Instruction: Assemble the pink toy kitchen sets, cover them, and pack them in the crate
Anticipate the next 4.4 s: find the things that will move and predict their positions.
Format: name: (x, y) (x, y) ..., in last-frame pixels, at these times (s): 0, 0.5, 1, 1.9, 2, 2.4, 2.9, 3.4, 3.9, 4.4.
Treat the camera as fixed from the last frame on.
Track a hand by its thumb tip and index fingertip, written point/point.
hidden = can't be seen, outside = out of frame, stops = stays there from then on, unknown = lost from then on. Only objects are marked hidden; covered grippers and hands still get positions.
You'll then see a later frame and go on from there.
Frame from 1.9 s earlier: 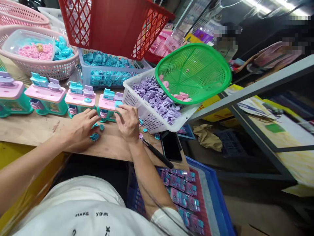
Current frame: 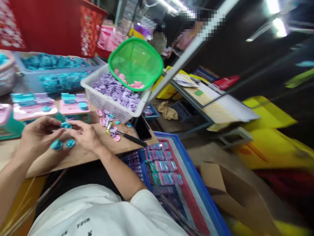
blue round toy cap: (66, 125) (49, 111) (50, 112) (51, 115) (52, 114) (53, 113) (53, 113) (55, 115) (50, 110) (50, 110)
blue round toy disc: hidden (71, 148) (71, 148) (71, 148) (71, 148) (71, 148) (71, 148) (71, 148) (71, 149) (69, 141)
left hand: (67, 128)/(62, 127) (37, 117)/(43, 109) (40, 119)/(47, 107) (39, 119)/(49, 108) (39, 119)/(47, 106) (40, 119)/(49, 107) (41, 120)/(50, 107) (46, 123)/(56, 113) (60, 152)/(60, 144) (59, 149)/(62, 141)
right hand: (68, 128)/(65, 123) (51, 109)/(49, 107) (51, 111)/(51, 109) (52, 113)/(50, 112) (52, 112)/(52, 111) (53, 112)/(52, 111) (54, 111)/(53, 111) (57, 118)/(50, 115) (71, 151)/(69, 148) (75, 141)/(69, 139)

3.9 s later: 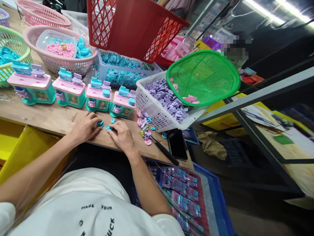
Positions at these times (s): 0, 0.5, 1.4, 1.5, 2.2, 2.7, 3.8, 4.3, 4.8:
blue round toy disc: (109, 128) (109, 121) (97, 104) (83, 92) (75, 88) hidden hidden (78, 84) (78, 84)
blue round toy cap: (100, 124) (101, 121) (90, 109) (82, 108) (69, 102) (67, 100) (76, 98) (75, 104) (86, 108)
left hand: (101, 126)/(102, 121) (101, 124)/(104, 119) (92, 109)/(93, 111) (82, 104)/(85, 107) (67, 100)/(72, 99) (63, 101)/(70, 96) (80, 102)/(79, 87) (80, 105)/(80, 93) (88, 108)/(82, 107)
right hand: (109, 129)/(108, 127) (113, 123)/(109, 119) (100, 103)/(98, 107) (85, 90)/(85, 94) (76, 84)/(77, 88) (74, 78)/(71, 81) (73, 76)/(70, 85) (75, 104)/(73, 98) (86, 111)/(83, 106)

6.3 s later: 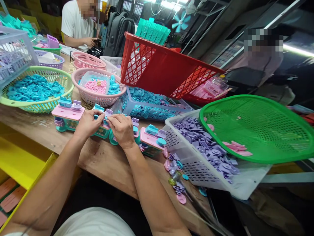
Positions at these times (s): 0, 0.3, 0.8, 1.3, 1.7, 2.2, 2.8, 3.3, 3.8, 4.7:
blue round toy cap: hidden hidden hidden hidden hidden hidden (58, 98) (67, 112) (66, 116) (71, 115)
left hand: (106, 114)/(104, 120) (105, 115)/(104, 120) (102, 117)/(103, 118) (96, 117)/(99, 118) (49, 93)/(47, 92) unknown
right hand: (105, 119)/(105, 119) (105, 120)/(105, 120) (105, 123)/(104, 123) (102, 123)/(102, 126) (51, 92)/(50, 93) (45, 92)/(48, 91) (63, 99)/(65, 100) (74, 112)/(76, 114) (72, 114)/(74, 115) (75, 113)/(76, 114)

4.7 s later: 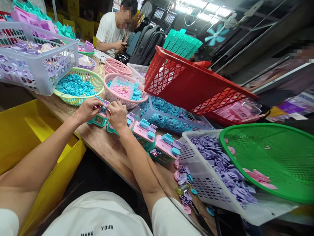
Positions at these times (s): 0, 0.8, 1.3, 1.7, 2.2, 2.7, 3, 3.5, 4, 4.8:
blue round toy cap: (104, 109) (108, 107) (112, 104) hidden hidden hidden hidden hidden hidden hidden
bunch of pink toy bowls: hidden hidden hidden hidden (267, 160) (220, 137) (204, 130) (199, 130) (217, 148) (158, 179)
left hand: (101, 109)/(105, 108) (102, 113)/(117, 106) (139, 158)/(144, 163) (135, 154)/(139, 161) (163, 144)/(172, 149) (223, 125)/(228, 132) (210, 128)/(210, 127) (201, 125)/(211, 128) (235, 138)/(221, 145) (167, 175)/(161, 172)
right hand: (105, 109)/(105, 109) (113, 120)/(109, 114) (174, 176)/(170, 173) (279, 166)/(263, 157) (279, 163)/(268, 159) (230, 139)/(224, 137) (242, 133)/(236, 128) (262, 163)/(252, 159) (218, 140)/(213, 135) (156, 181)/(159, 179)

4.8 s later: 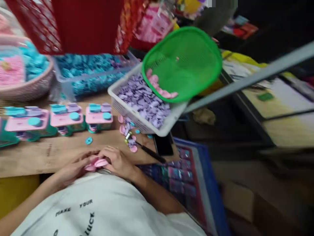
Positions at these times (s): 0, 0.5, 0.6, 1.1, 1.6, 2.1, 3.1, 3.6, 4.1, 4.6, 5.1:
bunch of pink toy bowls: (97, 164) (98, 156) (98, 157) (97, 153) (99, 150) (97, 150) (96, 151) (104, 147) (110, 139) (83, 145) (79, 149)
small pink hook piece: hidden hidden hidden hidden hidden hidden hidden hidden (125, 125) (95, 149) (95, 149)
right hand: (99, 164)/(100, 162) (96, 157)/(95, 155) (96, 158)/(95, 154) (114, 134)/(117, 125) (121, 130)/(123, 123) (128, 128)/(125, 122) (125, 125)/(124, 123) (124, 126)/(120, 124) (124, 127)/(122, 128) (97, 144)/(92, 144) (99, 149)/(101, 150)

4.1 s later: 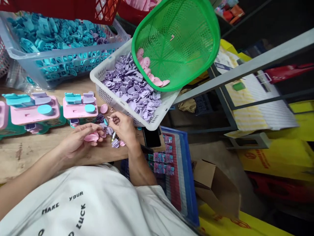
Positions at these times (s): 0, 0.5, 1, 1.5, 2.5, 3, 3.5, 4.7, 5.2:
bunch of pink toy bowls: (91, 137) (59, 146) (53, 152) hidden hidden hidden hidden hidden hidden
pink toy bowl: hidden hidden (67, 135) (72, 133) (68, 144) (62, 136) (54, 140) (63, 147) (59, 143)
small pink hook piece: (110, 118) (74, 148) (74, 148) (74, 148) (74, 148) (74, 148) (74, 148) hidden hidden
left hand: (98, 127)/(100, 129) (59, 145)/(63, 139) (50, 149)/(51, 150) (69, 139)/(71, 132) (64, 140)/(68, 138) (66, 134)/(63, 130) (59, 138)/(57, 139) (69, 145)/(69, 145) (68, 140)/(67, 136)
right hand: (108, 121)/(107, 122) (77, 143)/(72, 143) (80, 147)/(82, 149) (111, 119)/(107, 113) (112, 122)/(107, 122) (111, 121)/(109, 122) (81, 144)/(79, 146) (73, 144)/(74, 143) (73, 140)/(70, 142)

